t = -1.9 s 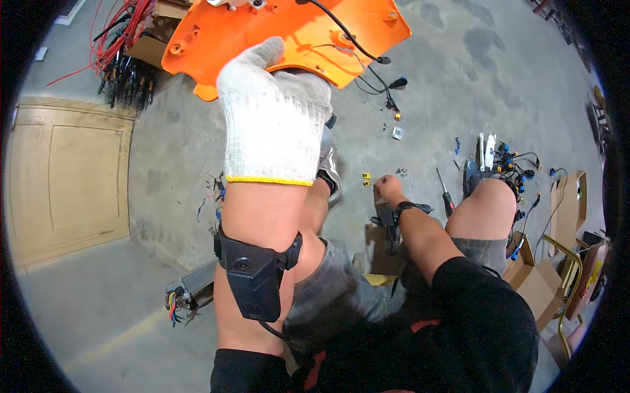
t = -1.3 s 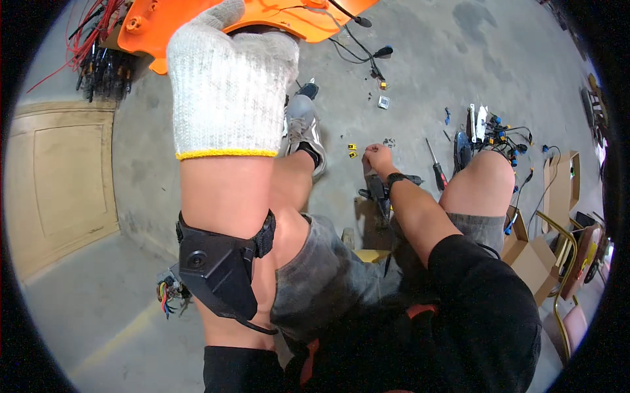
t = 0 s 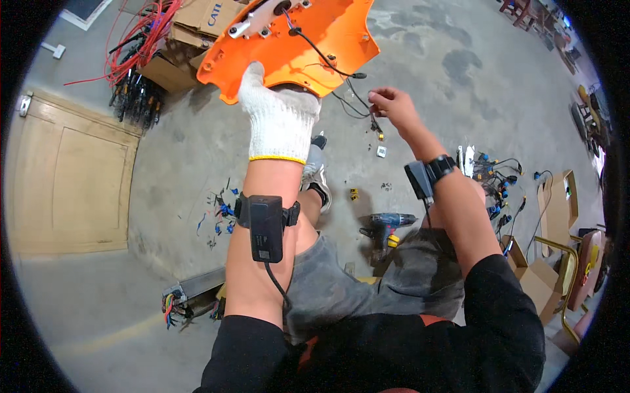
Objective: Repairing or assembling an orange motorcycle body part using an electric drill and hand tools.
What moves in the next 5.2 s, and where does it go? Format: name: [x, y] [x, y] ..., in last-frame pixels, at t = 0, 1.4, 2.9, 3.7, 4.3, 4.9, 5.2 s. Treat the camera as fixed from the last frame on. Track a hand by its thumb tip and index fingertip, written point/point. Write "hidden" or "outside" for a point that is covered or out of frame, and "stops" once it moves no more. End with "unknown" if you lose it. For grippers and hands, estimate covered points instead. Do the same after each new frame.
orange plastic motorcycle fairing: [293, 44] [279, 68] [381, 28] [409, 154] [425, 159] [423, 134] [423, 135]
small yellow and black clip: [353, 192] [353, 192] [434, 111] [423, 101] [433, 117] [422, 134] hidden
left hand: [257, 60]/[276, 45] [251, 61]/[274, 40] [353, 39]/[352, 36] [401, 132]/[412, 119] [417, 134]/[423, 111] [414, 121]/[427, 105] [412, 124]/[424, 116]
right hand: [371, 95]/[371, 96] [373, 146]/[373, 149] [439, 113]/[451, 115] [429, 107]/[428, 104] [445, 117]/[436, 119] [435, 158]/[442, 136] [439, 169]/[443, 145]

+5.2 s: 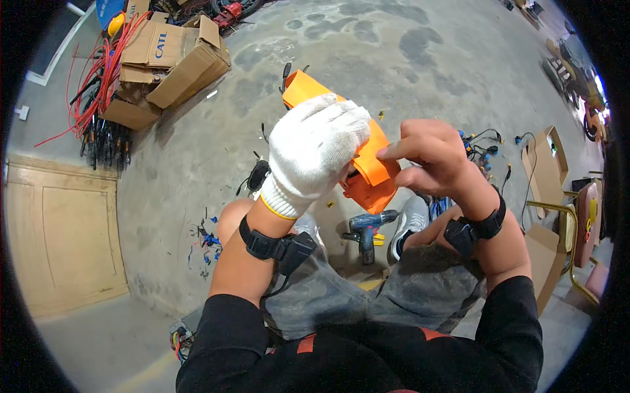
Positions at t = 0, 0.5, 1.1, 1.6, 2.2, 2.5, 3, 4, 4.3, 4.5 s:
orange plastic motorcycle fairing: [366, 152] [354, 145] [301, 112] [312, 123] [278, 151] [309, 175] [341, 189] [343, 166] [342, 136] [342, 135]
small yellow and black clip: hidden hidden hidden hidden [343, 72] [351, 91] [357, 137] hidden hidden hidden
left hand: [354, 139]/[362, 131] [337, 141]/[347, 134] [280, 102]/[289, 75] [300, 113]/[304, 81] [273, 109]/[265, 87] [290, 119]/[298, 97] [342, 146]/[333, 124] [322, 115]/[320, 97] [309, 101]/[306, 86] [310, 102]/[310, 86]
right hand: [388, 189]/[391, 159] [397, 104]/[393, 107] [377, 167]/[381, 164] [358, 159]/[365, 155] [346, 74]/[343, 74] [365, 94]/[355, 76] [368, 148]/[366, 133] [381, 118]/[372, 125] [332, 192]/[358, 109] [352, 170]/[367, 102]

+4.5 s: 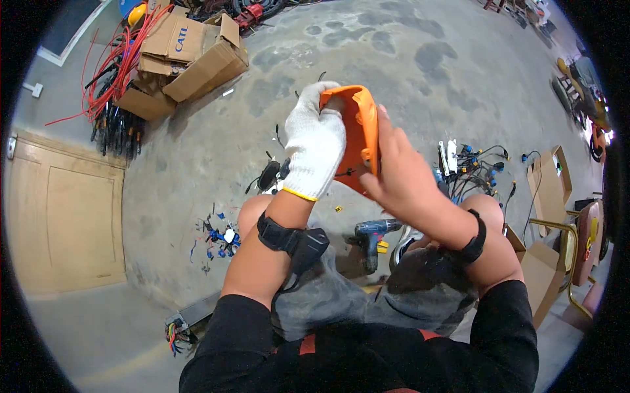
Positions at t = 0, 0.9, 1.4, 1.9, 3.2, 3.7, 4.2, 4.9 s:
orange plastic motorcycle fairing: [360, 138] [406, 136] [403, 143] [406, 147] [406, 117] [415, 69] [427, 76] [429, 73]
left hand: [332, 104]/[333, 89] [360, 99]/[378, 115] [362, 126]/[368, 121] [361, 117]/[371, 124] [361, 120]/[365, 119] [357, 100]/[358, 93] [364, 93]/[367, 87] [368, 104]/[366, 92]
right hand: [367, 171]/[386, 108] [422, 113]/[415, 100] [422, 122]/[415, 108] [417, 131]/[411, 116] [394, 114]/[403, 84] [404, 101]/[399, 117] [414, 92]/[397, 90] [410, 90]/[391, 93]

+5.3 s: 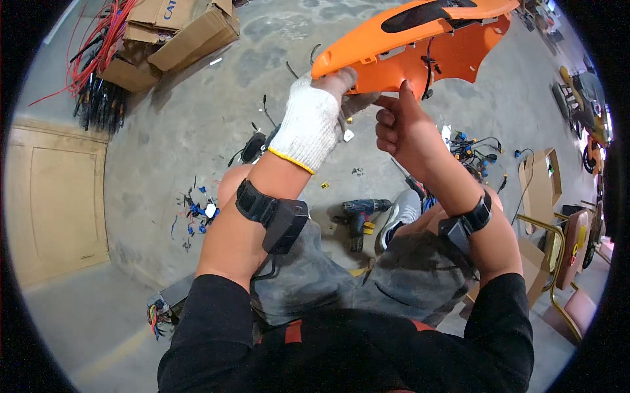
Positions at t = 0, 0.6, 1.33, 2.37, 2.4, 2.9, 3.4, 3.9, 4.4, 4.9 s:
orange plastic motorcycle fairing: [413, 44] [417, 65] [423, 76] [449, 110] [450, 108] [381, 65] [400, 72] [406, 71] stops
left hand: [352, 71]/[351, 69] [358, 84]/[357, 80] [357, 96]/[361, 92] [361, 81]/[371, 81] [360, 82]/[371, 82] [358, 73]/[362, 70] [374, 77]/[378, 72] [380, 79]/[385, 70] [373, 84]/[373, 72] [382, 82]/[385, 72]
right hand: [400, 83]/[383, 104] [399, 103]/[396, 99] [376, 110]/[374, 100] [386, 102]/[382, 90] [390, 101]/[387, 86] [401, 98]/[392, 91] [412, 70]/[405, 77] [416, 69]/[407, 74] [419, 67]/[406, 74] [419, 73]/[407, 74]

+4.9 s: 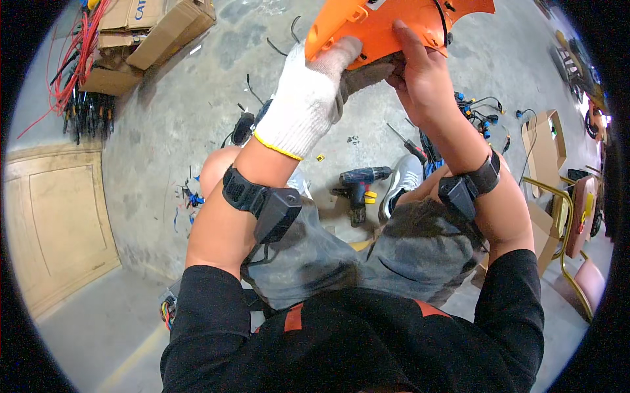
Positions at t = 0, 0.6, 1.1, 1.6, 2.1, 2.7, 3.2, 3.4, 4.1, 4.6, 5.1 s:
orange plastic motorcycle fairing: [386, 25] [389, 26] [370, 11] [353, 8] [392, 11] [389, 17] [385, 15] [384, 16] [385, 18] [393, 24] [393, 27]
left hand: [356, 40]/[361, 30] [358, 44]/[359, 33] [337, 42]/[342, 32] [318, 52]/[318, 43] [345, 59]/[346, 52] [342, 62]/[342, 57] [339, 60]/[340, 55] [339, 61]/[340, 55] [339, 61]/[342, 56] [341, 64]/[344, 57] [342, 67]/[346, 60]
right hand: [398, 26]/[386, 30] [399, 26]/[390, 37] [399, 23]/[379, 46] [386, 47]/[385, 39] [371, 65]/[362, 57] [362, 84]/[357, 78] [359, 83]/[357, 74] [357, 86]/[354, 76] [355, 84]/[350, 77] [355, 84]/[356, 75] [356, 86]/[356, 77]

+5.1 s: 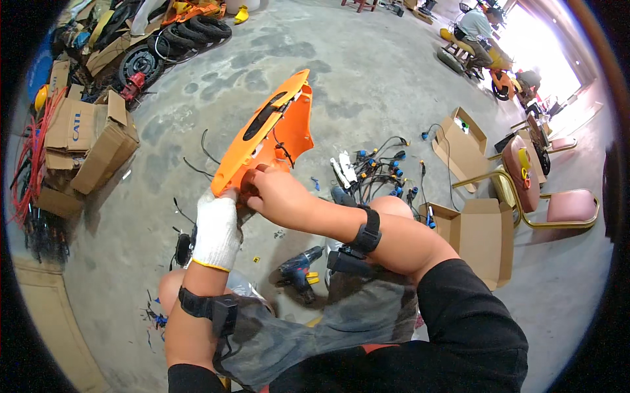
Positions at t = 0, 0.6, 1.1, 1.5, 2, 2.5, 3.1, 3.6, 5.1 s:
orange plastic motorcycle fairing: [268, 136] [274, 139] [269, 132] [271, 137] [271, 140] [273, 141] [264, 144] [266, 144] [277, 148]
left hand: [237, 188]/[239, 179] [234, 187]/[241, 179] [231, 184]/[235, 176] [233, 184]/[237, 178] [231, 184]/[236, 180] [233, 176]/[243, 179] [230, 174]/[236, 187] [227, 184]/[235, 184] [232, 182]/[239, 183]

